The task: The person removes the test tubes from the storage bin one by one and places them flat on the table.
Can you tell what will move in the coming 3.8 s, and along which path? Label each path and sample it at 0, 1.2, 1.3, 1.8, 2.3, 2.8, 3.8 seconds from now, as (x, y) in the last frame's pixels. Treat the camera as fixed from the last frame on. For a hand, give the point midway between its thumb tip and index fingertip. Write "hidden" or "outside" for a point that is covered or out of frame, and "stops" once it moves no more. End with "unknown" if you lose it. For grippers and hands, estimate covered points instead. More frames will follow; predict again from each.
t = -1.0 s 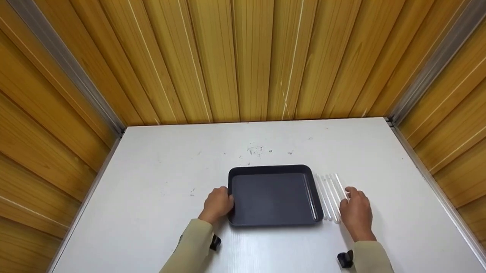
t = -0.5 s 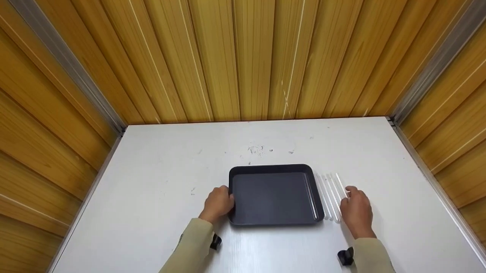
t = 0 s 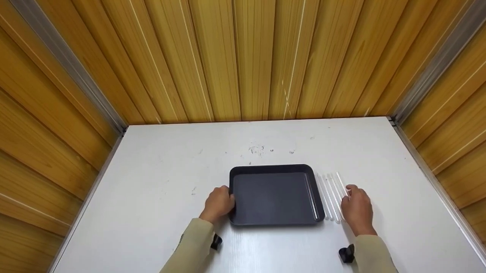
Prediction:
right hand: (352, 194) (348, 189) (347, 188) (340, 183) (332, 183) (324, 184) (308, 191)

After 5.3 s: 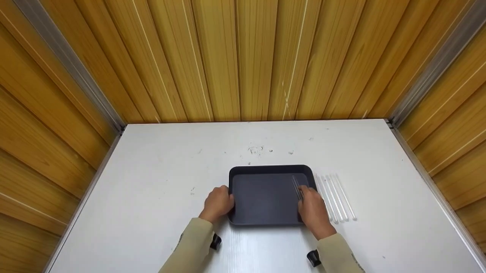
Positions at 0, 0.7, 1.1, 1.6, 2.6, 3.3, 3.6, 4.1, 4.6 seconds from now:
clear glass test tube: (300, 196) (305, 191) (310, 190) (319, 190) (336, 191) (354, 196) stops
right hand: (304, 196) (309, 191) (314, 189) (322, 190) (341, 190) (359, 195) (360, 196) (358, 196) (356, 196)

